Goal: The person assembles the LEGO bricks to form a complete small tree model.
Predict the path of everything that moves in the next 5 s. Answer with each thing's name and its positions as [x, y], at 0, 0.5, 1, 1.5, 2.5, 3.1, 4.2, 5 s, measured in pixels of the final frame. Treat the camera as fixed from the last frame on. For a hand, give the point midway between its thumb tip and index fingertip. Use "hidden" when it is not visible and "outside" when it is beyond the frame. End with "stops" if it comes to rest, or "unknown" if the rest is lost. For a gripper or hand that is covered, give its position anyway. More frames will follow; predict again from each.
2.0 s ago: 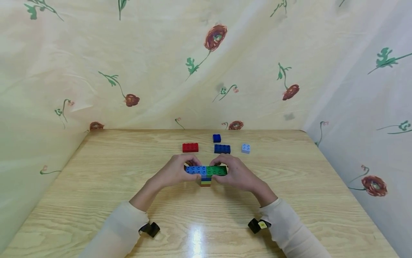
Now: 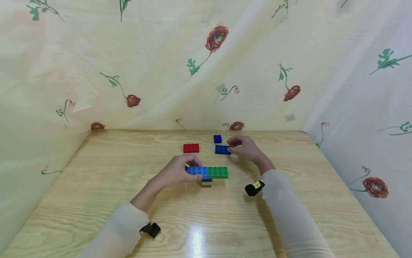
long dark blue brick: [223, 150] [222, 150] [221, 150] [222, 150] [210, 158] [205, 168] stops
right hand: [235, 145] [234, 147] [233, 150] [233, 150] [224, 159] [219, 168] stops

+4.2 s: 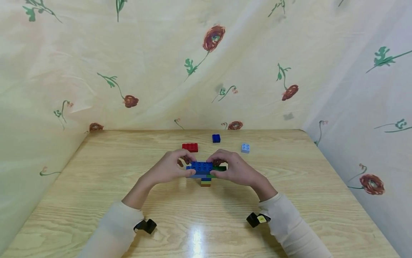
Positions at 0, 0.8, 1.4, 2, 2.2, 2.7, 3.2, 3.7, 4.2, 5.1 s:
right hand: [215, 169] [215, 169] [215, 169] [215, 169] [216, 169] [221, 163] [243, 143] [254, 141] [254, 146] [251, 147]

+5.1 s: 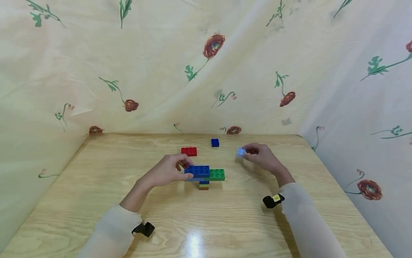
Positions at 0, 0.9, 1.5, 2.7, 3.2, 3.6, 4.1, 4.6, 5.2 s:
small pale blue brick: [241, 153] [226, 161] [217, 170] [216, 172] stops
left hand: [199, 172] [200, 172] [201, 171] [201, 172] [201, 172] [199, 170] [189, 154] [189, 149] [191, 150]
right hand: [249, 152] [233, 162] [225, 170] [223, 172] stops

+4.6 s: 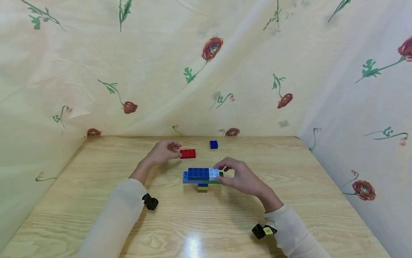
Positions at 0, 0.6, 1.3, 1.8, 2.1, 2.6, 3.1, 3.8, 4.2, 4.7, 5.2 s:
long red brick: [188, 153] [188, 154] [188, 154] [193, 149] [198, 153] [202, 164] [206, 170] stops
left hand: [187, 151] [190, 152] [190, 154] [195, 150] [199, 154] [203, 163] [206, 169] stops

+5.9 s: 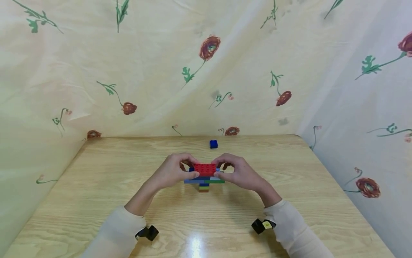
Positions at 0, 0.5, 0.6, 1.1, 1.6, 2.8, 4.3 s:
small dark blue brick: [214, 144] [214, 144] [214, 144] [214, 144] [214, 144] [216, 142] [208, 161]
right hand: [219, 170] [223, 156] [224, 152] [228, 137] [229, 137] [225, 142] [219, 161]

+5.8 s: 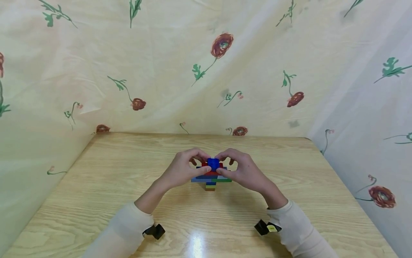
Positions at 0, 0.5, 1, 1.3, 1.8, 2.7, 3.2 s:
LEGO tree model with brown, lime and blue trunk: [210, 181] [211, 180] [211, 180] [211, 180] [210, 179] [210, 168] [209, 166]
long dark blue brick: [207, 177] [207, 177] [207, 178] [207, 178] [207, 175] [208, 160] [206, 158]
small pale blue brick: [221, 178] [221, 177] [221, 178] [221, 178] [220, 175] [219, 160] [216, 158]
long red brick: [212, 172] [212, 172] [212, 173] [212, 173] [212, 171] [211, 153] [209, 153]
small dark blue brick: [213, 164] [213, 164] [214, 165] [213, 165] [213, 162] [211, 148] [208, 149]
left hand: [217, 164] [217, 164] [217, 165] [217, 165] [216, 162] [212, 153] [210, 154]
right hand: [223, 166] [223, 166] [223, 166] [222, 166] [223, 164] [223, 153] [220, 153]

